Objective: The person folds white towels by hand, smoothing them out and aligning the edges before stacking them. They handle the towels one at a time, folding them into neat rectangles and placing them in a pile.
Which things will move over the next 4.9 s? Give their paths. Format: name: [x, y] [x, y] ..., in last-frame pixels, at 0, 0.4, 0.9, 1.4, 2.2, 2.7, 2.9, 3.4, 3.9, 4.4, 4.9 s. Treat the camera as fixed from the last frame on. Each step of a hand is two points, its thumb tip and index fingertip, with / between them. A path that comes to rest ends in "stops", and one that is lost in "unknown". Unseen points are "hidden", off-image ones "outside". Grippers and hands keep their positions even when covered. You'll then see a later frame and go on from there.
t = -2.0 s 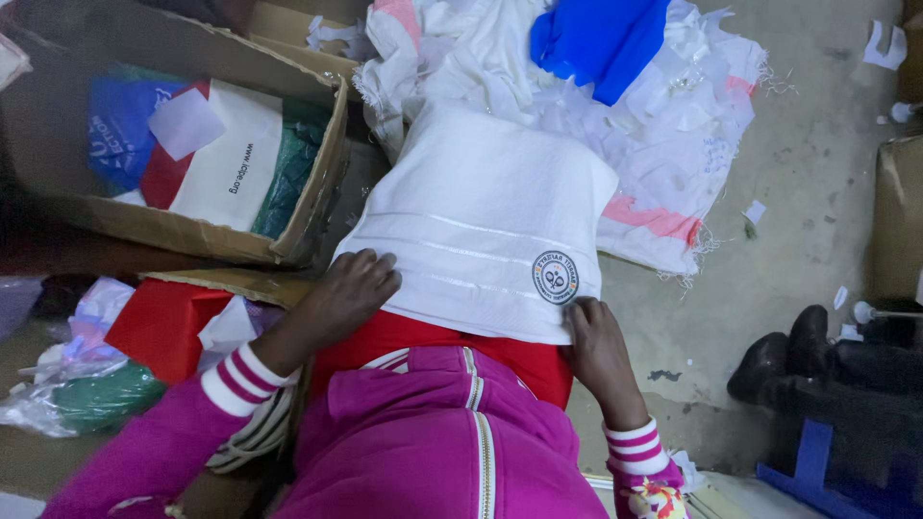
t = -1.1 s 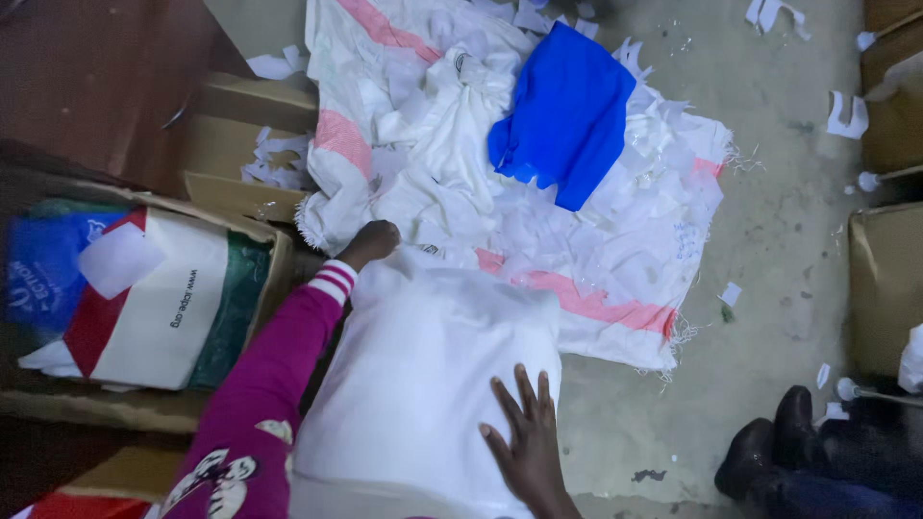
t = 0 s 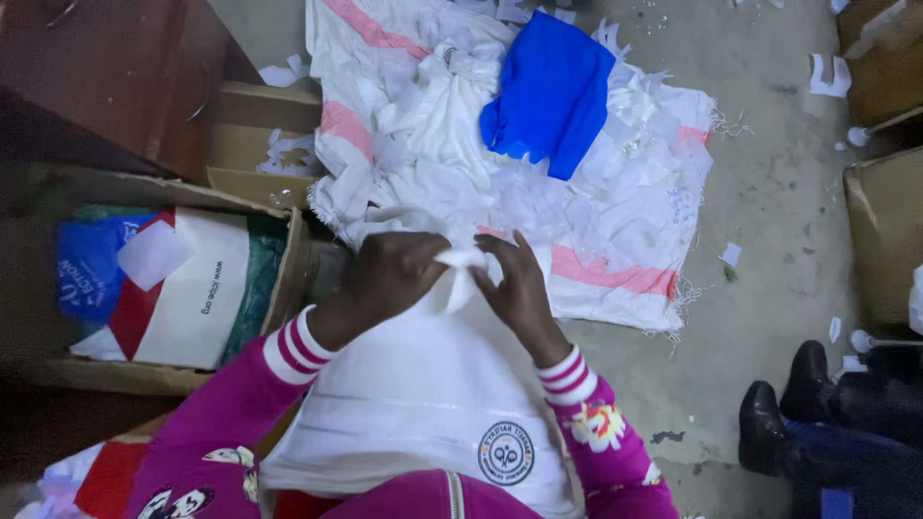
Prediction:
white towel with round logo: [450, 259] [449, 243] [476, 180] [462, 204] [452, 214] [476, 157] [450, 279] [425, 350] [431, 369] [439, 352] [432, 356]
left hand: [445, 273]/[453, 256] [486, 246]/[450, 241] [479, 250]/[482, 204] [459, 263]/[529, 240] [426, 204]/[432, 195] [313, 121]/[347, 93] [317, 340]/[333, 326] [305, 424]/[320, 408] [299, 479]/[327, 470] [333, 471]/[342, 466] [421, 453]/[444, 434]
right hand: [467, 278]/[478, 248] [468, 238]/[466, 198] [528, 188]/[520, 179] [461, 288]/[458, 278] [506, 222]/[501, 227] [624, 174]/[626, 168] [558, 378]/[547, 375] [544, 458]/[526, 450] outside/[513, 508] [539, 465]/[532, 466] [453, 488]/[442, 435]

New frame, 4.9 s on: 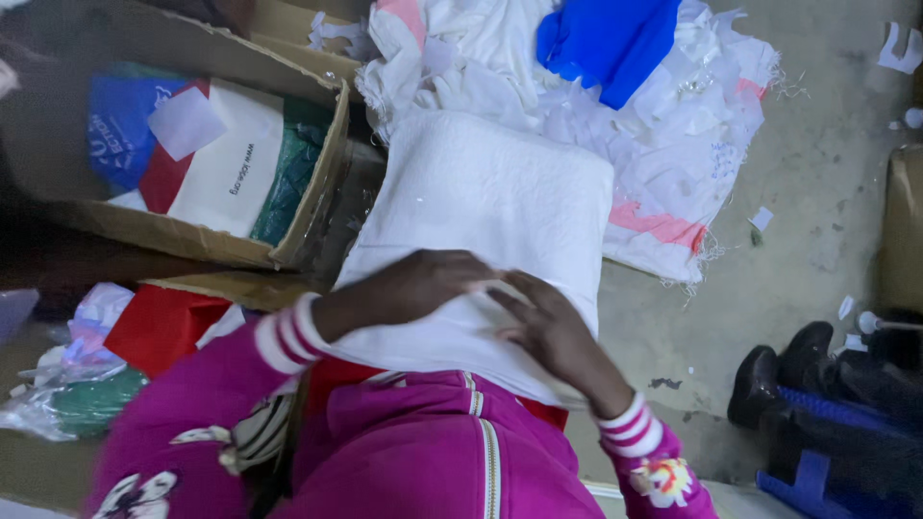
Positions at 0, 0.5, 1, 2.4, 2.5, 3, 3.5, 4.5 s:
white towel with round logo: hidden [469, 59] [473, 77] [579, 89] [573, 75] [554, 198] [575, 9] [573, 31]
left hand: [480, 299]/[502, 288] [478, 282]/[499, 273] [443, 141]/[453, 129] [549, 98]/[562, 91] [598, 188]/[596, 192] [529, 152]/[515, 95] outside outside
right hand: [498, 346]/[493, 297] [470, 355]/[458, 314] [546, 273]/[568, 231] [585, 178]/[548, 173] [593, 150]/[554, 143] [612, 200]/[574, 178] [712, 69]/[756, 44] [749, 47]/[740, 7]

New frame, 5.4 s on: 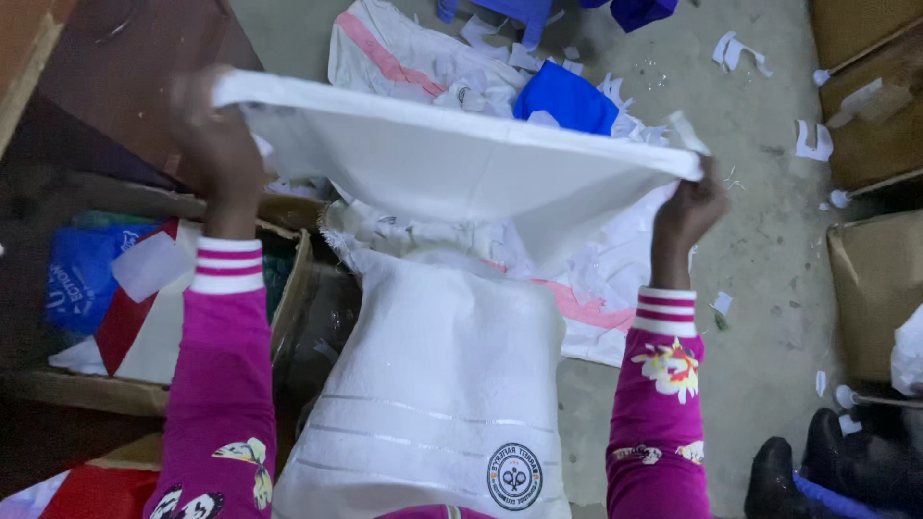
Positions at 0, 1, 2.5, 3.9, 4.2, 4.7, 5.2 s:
stack of white towels with round logo: hidden hidden hidden outside outside [396, 477] [389, 492]
white towel with round logo: [461, 166] [455, 301] [523, 214] [435, 388] [429, 398] stops
left hand: [218, 105]/[227, 80] [502, 396]/[526, 392] [476, 176]/[482, 169] [341, 504]/[348, 482] [299, 501]/[312, 491] [294, 492]/[311, 483] [319, 511]/[322, 503]
right hand: [689, 179]/[683, 164] [503, 255]/[500, 249] [626, 196]/[615, 192] outside outside/[499, 503] [360, 506]/[362, 477] [359, 468]/[350, 459]

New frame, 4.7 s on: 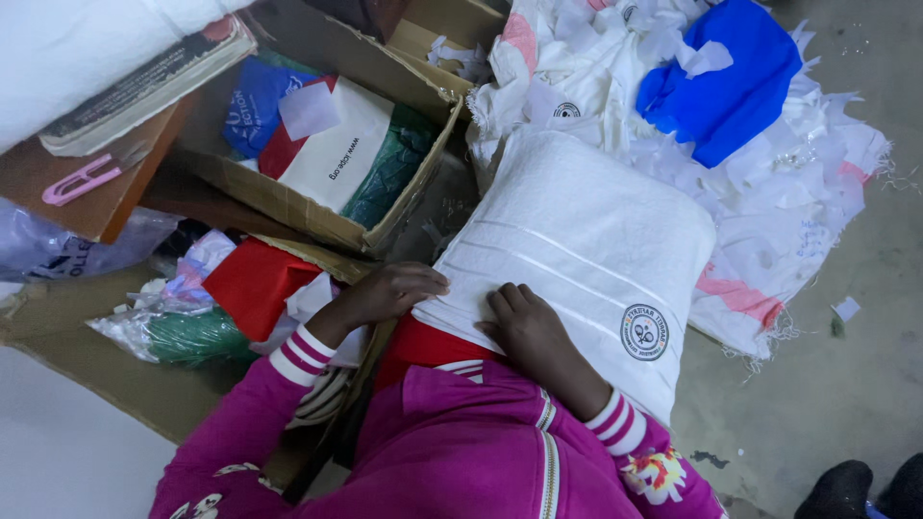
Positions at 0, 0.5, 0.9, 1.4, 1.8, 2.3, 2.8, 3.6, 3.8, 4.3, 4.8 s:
stack of white towels with round logo: [555, 288] [550, 295] [550, 287] [569, 282] [571, 279] [573, 278] [575, 277] [577, 278] [573, 276] [578, 279] [585, 283]
left hand: [433, 302]/[447, 301] [453, 322]/[457, 316] [457, 299]/[462, 293] [462, 336]/[466, 331] [458, 338]/[457, 329] [477, 292]/[485, 284] [448, 318]/[451, 314] [439, 311]/[440, 307] [454, 326]/[447, 327] [458, 351]/[471, 324] [475, 335]/[477, 327]
right hand: [484, 333]/[490, 311] [489, 302]/[483, 293] [471, 326]/[479, 295] [489, 294]/[486, 292] [487, 295]/[484, 292] [484, 306]/[489, 296] [482, 302]/[484, 296] [478, 333]/[475, 323] [475, 336]/[470, 322] [616, 413]/[618, 383] [615, 402]/[605, 395]

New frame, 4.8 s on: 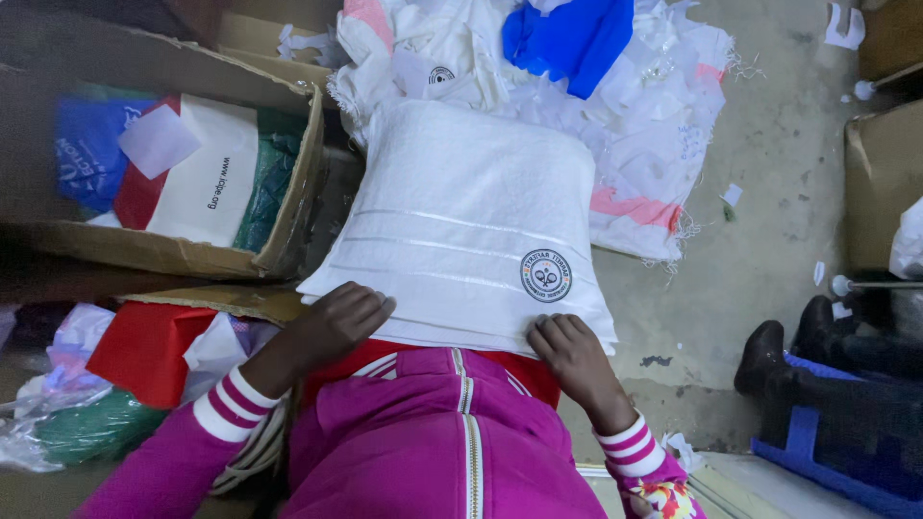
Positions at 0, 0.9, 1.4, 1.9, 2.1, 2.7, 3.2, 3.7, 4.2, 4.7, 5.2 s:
stack of white towels with round logo: [469, 245] [467, 245] [471, 243] [472, 243] [472, 247] [472, 244] [470, 244] [472, 244] [466, 245] [466, 242] [515, 139]
left hand: [387, 328]/[389, 319] [365, 312]/[369, 313] [365, 304]/[373, 303] [365, 303]/[377, 302] [364, 304]/[369, 312] [371, 329]/[369, 320] [364, 331]/[357, 327] [363, 333]/[368, 326] [358, 348]/[353, 346] [355, 332]/[372, 311] [359, 104]/[352, 122]
right hand: [541, 347]/[531, 343] [546, 345]/[537, 327] [543, 339]/[536, 325] [547, 342]/[540, 324] [556, 341]/[549, 335] [546, 348]/[542, 336] [558, 354]/[551, 346] [545, 355]/[544, 339] [558, 362]/[547, 357] [552, 363]/[555, 345] [712, 173]/[679, 150]

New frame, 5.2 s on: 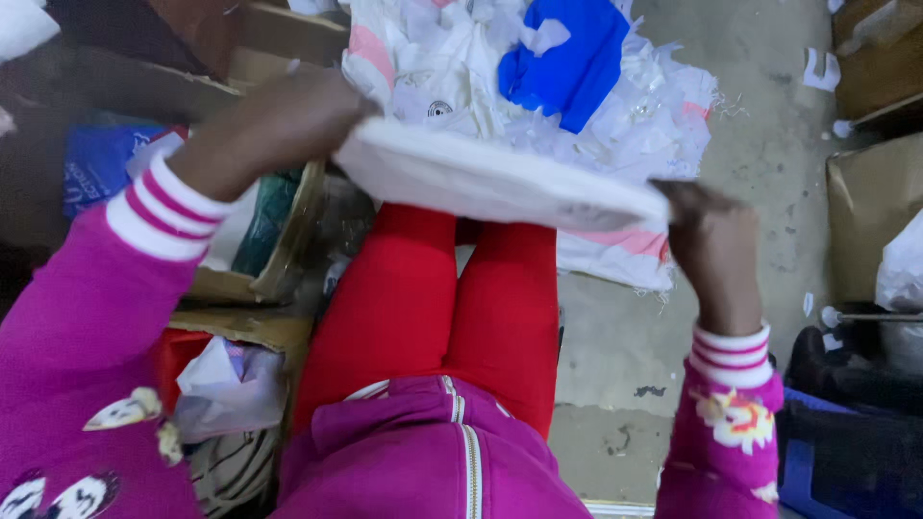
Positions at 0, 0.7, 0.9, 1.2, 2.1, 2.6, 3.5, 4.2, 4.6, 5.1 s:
stack of white towels with round logo: [498, 180] outside outside [505, 135] [449, 334] [467, 244] [439, 239] [435, 241] [438, 237] [433, 247]
left hand: [352, 147]/[345, 162] outside outside [323, 130]/[331, 111] [279, 413]/[271, 387] [394, 141]/[373, 122] [397, 183]/[401, 162] [391, 184]/[391, 180] [395, 194]/[400, 185] [409, 205]/[402, 179]
right hand: [682, 215]/[651, 193] outside [746, 14]/outside [710, 224]/[702, 212] [713, 503]/[689, 486] [606, 208]/[603, 188] [411, 185]/[406, 180] [414, 179]/[409, 182] [419, 165]/[404, 180] [424, 219]/[424, 193]

